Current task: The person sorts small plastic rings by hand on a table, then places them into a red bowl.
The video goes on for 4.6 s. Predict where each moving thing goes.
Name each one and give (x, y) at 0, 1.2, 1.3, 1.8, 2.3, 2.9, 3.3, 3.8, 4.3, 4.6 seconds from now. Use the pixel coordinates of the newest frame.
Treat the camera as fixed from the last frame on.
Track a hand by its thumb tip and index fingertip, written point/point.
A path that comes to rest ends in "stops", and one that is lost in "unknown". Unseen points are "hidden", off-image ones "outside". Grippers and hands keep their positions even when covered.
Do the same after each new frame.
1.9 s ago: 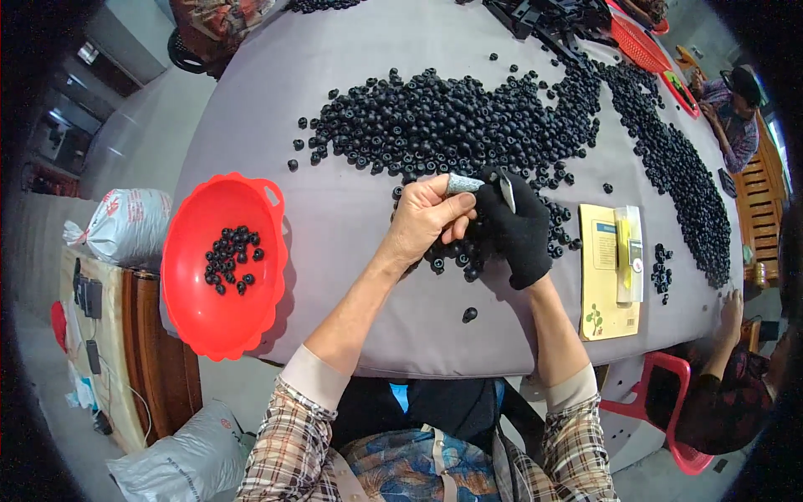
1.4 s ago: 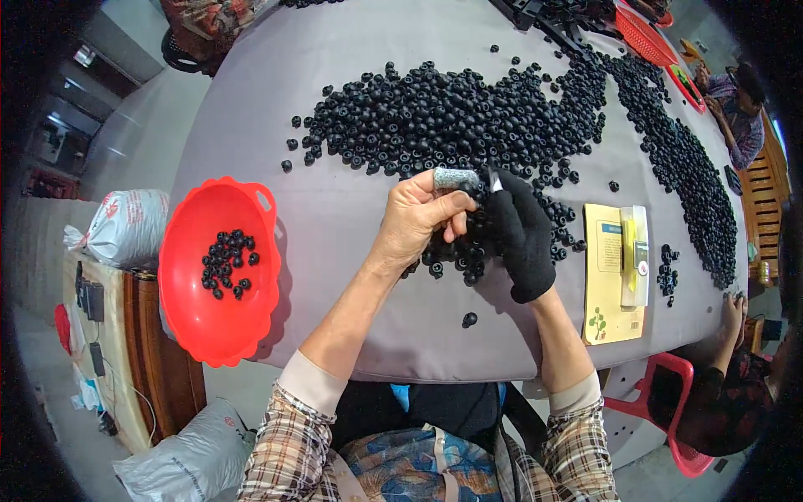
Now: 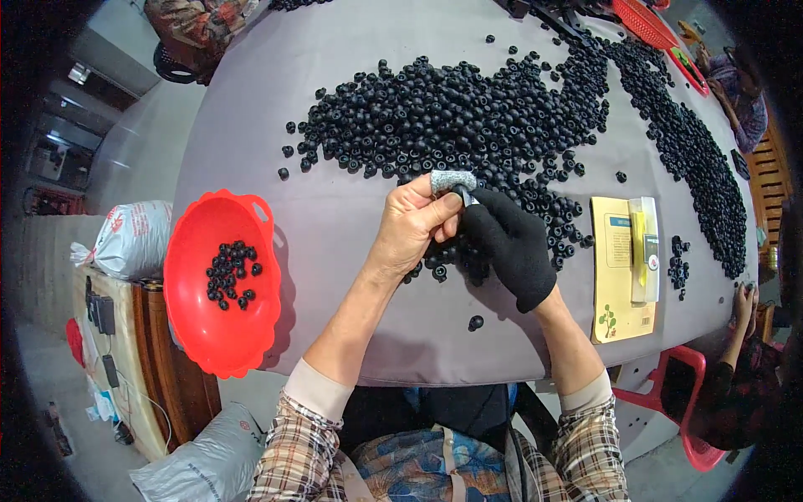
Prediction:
small metal trimming knife: (468, 198) (471, 197) (468, 200) (468, 200) (473, 198) (471, 196) (477, 203) (486, 207) (496, 207) (496, 197)
black plastic ring: (458, 191) (459, 189) (457, 189) (459, 191) (463, 193) (382, 154) (403, 154) (404, 150) (396, 147) (368, 190)
left hand: (459, 195)/(469, 187) (457, 192)/(467, 187) (455, 191)/(466, 183) (456, 193)/(467, 183) (459, 198)/(470, 185) (382, 155)/(384, 145) (403, 157)/(405, 143) (404, 154)/(407, 143) (401, 153)/(399, 137) (369, 200)/(359, 172)
right hand: (473, 213)/(468, 197) (477, 207)/(469, 197) (476, 211)/(468, 197) (472, 215)/(465, 197) (477, 210)/(470, 196) (475, 211)/(479, 187) (467, 216)/(480, 186) (480, 219)/(485, 189) (492, 218)/(495, 196) (497, 206)/(501, 189)

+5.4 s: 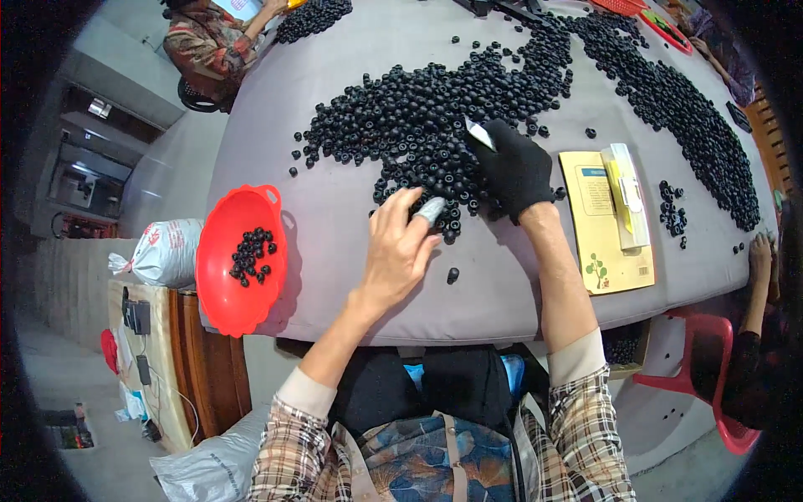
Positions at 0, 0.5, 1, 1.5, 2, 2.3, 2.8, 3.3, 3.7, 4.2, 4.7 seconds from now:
small metal trimming knife: (479, 134) (455, 144) (463, 142) (471, 135) (475, 142) (469, 151) (487, 135) (481, 136) (479, 138) (478, 140) (463, 150)
left hand: (431, 238)/(430, 208) (436, 181)/(433, 162) (473, 297)/(478, 253) (437, 168)/(430, 147) (413, 163)/(411, 147) (415, 170)/(416, 151) (411, 157)/(412, 148) (444, 140)/(439, 126) (440, 148)/(432, 134) (429, 154)/(433, 146) (444, 173)/(449, 170)
right hand: (477, 144)/(485, 137) (459, 151)/(463, 137) (464, 149)/(468, 134) (467, 142)/(476, 135) (473, 149)/(477, 141) (470, 157)/(472, 144) (477, 151)/(475, 125) (477, 148)/(479, 121) (473, 146)/(477, 126) (457, 143)/(456, 140) (442, 157)/(442, 151)

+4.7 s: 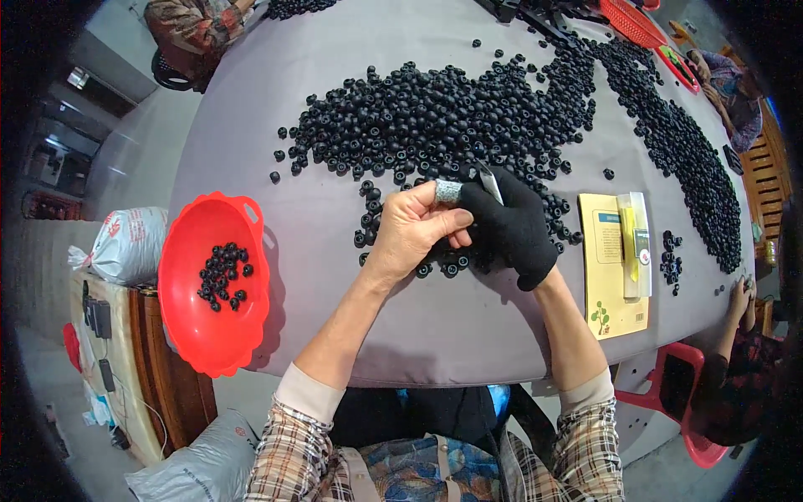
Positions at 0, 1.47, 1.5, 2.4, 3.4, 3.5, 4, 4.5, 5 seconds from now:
small metal trimming knife: (491, 186) (454, 195) (454, 195) (452, 194) (449, 197) (450, 197) (480, 166) (479, 162) (522, 144)
black plastic ring: hidden (443, 187) (443, 187) (442, 188) (440, 189) (440, 189) (427, 177) (233, 274) hidden
left hand: (467, 211)/(472, 207) (444, 192)/(453, 178) (444, 193)/(453, 179) (444, 195)/(452, 181) (441, 195)/(449, 181) (441, 195)/(451, 182) (427, 185)/(436, 173) (244, 279)/(233, 257) (359, 210)/(349, 202)
right hand: (468, 192)/(464, 180) (460, 210)/(455, 187) (460, 210)/(454, 189) (458, 206)/(453, 192) (456, 209)/(451, 192) (456, 210)/(451, 192) (485, 204)/(482, 169) (488, 177)/(490, 164) (520, 162)/(520, 144)

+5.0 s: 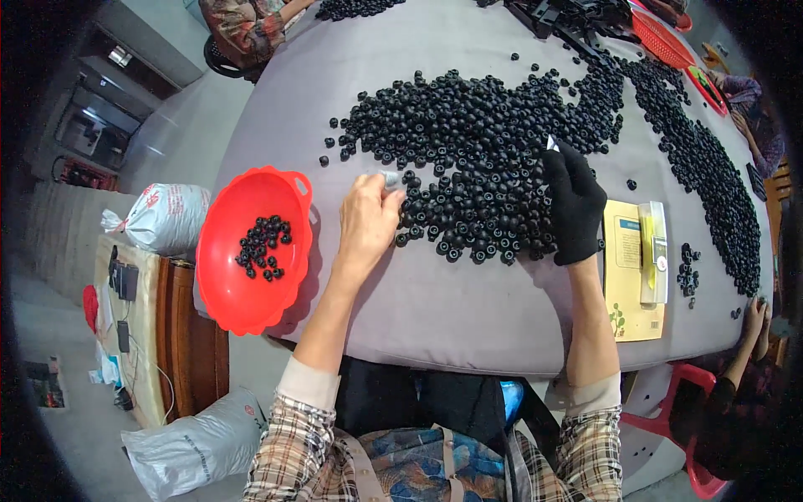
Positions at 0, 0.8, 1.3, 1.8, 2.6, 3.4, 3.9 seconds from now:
small metal trimming knife: (552, 146) (535, 164) (529, 176) (528, 164) (497, 183) stops
black plastic ring: hidden (470, 150) (509, 183) (488, 172) stops
left hand: (401, 194)/(393, 187) (466, 151)/(468, 146) (501, 178)/(509, 178) (484, 173)/(494, 170) (484, 174)/(494, 162) (488, 181)/(498, 173) (484, 177)/(496, 167)
right hand: (549, 161)/(551, 146) (523, 173)/(528, 160) (510, 179)/(515, 165) (523, 178)/(523, 166) (497, 197)/(496, 177) stops

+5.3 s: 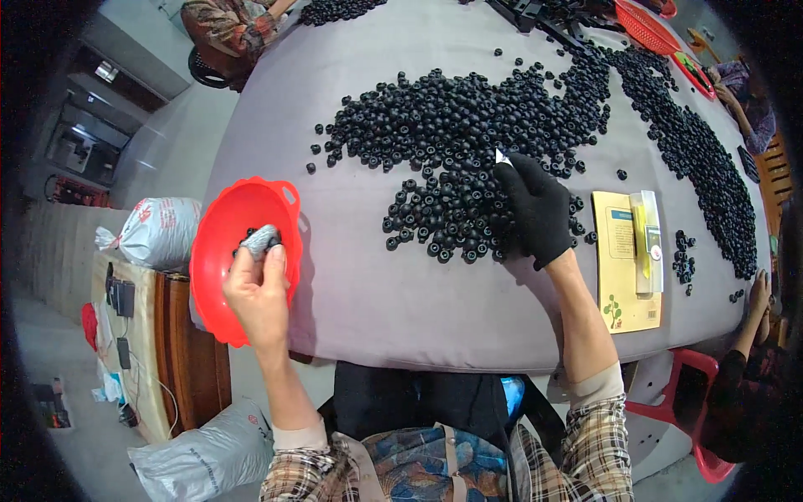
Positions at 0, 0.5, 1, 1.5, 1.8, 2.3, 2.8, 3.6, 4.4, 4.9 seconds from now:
small metal trimming knife: (502, 158) (502, 163) (499, 168) (493, 182) (500, 183) (499, 184) (479, 189) (477, 187) (481, 185) (476, 190)
black plastic ring: hidden hidden hidden (456, 168) (484, 188) (484, 192) (467, 175) (467, 177) (472, 184) (467, 178)
left hand: (281, 243)/(274, 224) (396, 194)/(394, 180) (418, 180)/(412, 171) (459, 172)/(462, 160) (481, 189)/(491, 187) (482, 194)/(490, 191) (465, 178)/(475, 168) (468, 182)/(477, 170) (473, 189)/(484, 179) (466, 181)/(477, 171)
right hand: (505, 172)/(507, 157) (504, 177)/(508, 164) (500, 178)/(501, 168) (487, 191)/(493, 170) (490, 190)/(497, 169) (490, 193)/(491, 176) (480, 202)/(479, 180) (479, 202)/(475, 183) (482, 196)/(478, 188) (479, 202)/(474, 187)

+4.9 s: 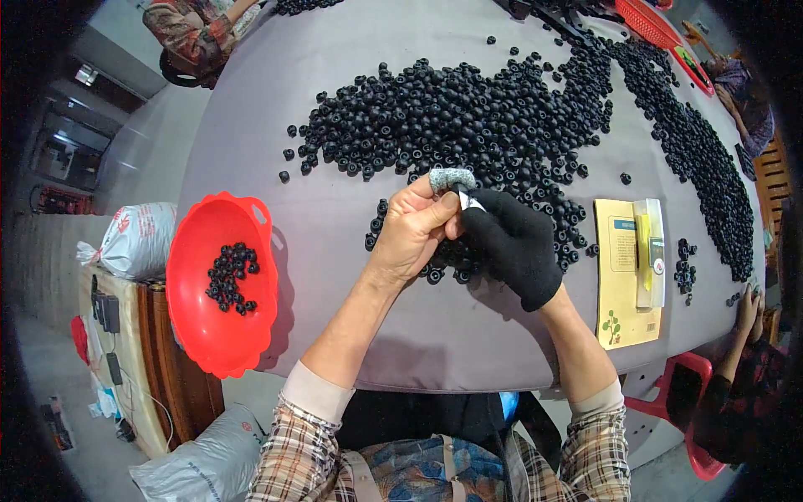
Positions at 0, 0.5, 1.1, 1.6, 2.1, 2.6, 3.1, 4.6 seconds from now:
small metal trimming knife: (469, 202) (482, 188) (492, 168) (490, 170) (484, 179) (514, 179) (518, 178) (484, 192)
black plastic ring: hidden hidden hidden hidden hidden (491, 188) (495, 192) (470, 178)
left hand: (458, 192)/(470, 181) (453, 191)/(466, 180) (233, 280)/(215, 256) (374, 227)/(359, 222) (411, 166)/(408, 152) (493, 200)/(499, 181) (499, 203)/(503, 186) (472, 187)/(475, 169)
right hand: (472, 217)/(467, 198) (485, 201)/(485, 185) (493, 186)/(497, 171) (495, 188)/(500, 171) (488, 196)/(489, 182) (495, 198)/(495, 177) (504, 185)/(498, 182) (485, 208)/(482, 179)

